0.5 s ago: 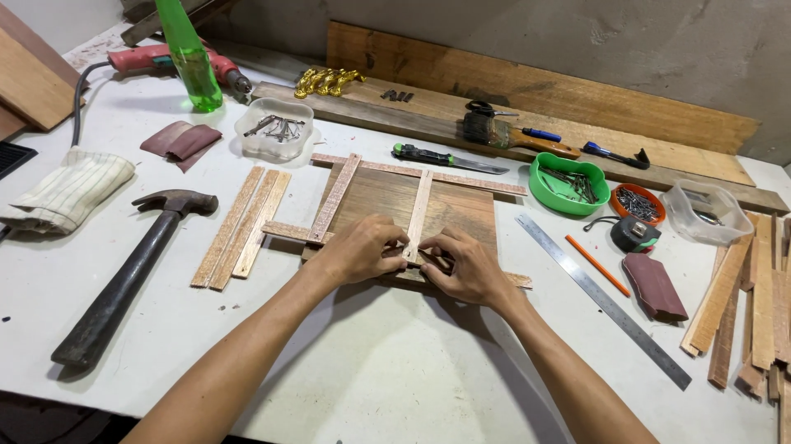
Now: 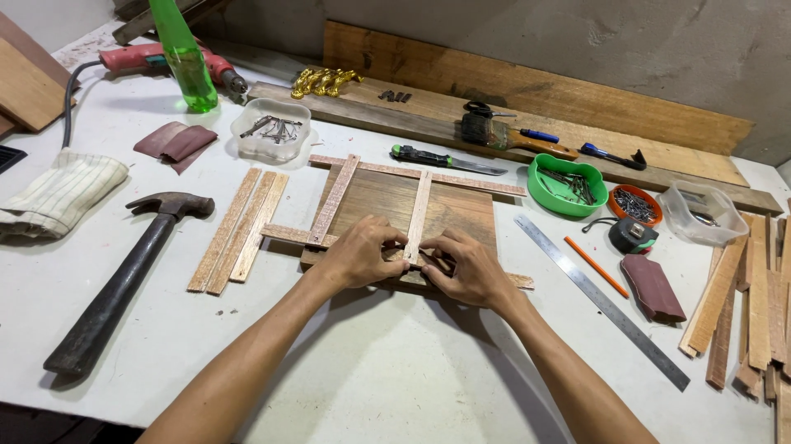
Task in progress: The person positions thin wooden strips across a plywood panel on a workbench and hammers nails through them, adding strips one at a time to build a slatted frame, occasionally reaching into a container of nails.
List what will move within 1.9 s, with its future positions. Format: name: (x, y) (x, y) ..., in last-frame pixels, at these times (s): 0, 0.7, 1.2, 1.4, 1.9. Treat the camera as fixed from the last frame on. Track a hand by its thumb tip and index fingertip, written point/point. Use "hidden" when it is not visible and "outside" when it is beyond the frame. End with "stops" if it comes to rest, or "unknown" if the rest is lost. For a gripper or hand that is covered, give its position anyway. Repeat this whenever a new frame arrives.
left hand: (405, 267)/(402, 245) (412, 265)/(408, 243) (411, 262)/(406, 239) (400, 268)/(392, 239) (252, 223)/(247, 214)
right hand: (427, 268)/(424, 250) (428, 266)/(425, 246) (433, 268)/(432, 237) (426, 265)/(429, 234) (305, 211)/(304, 195)

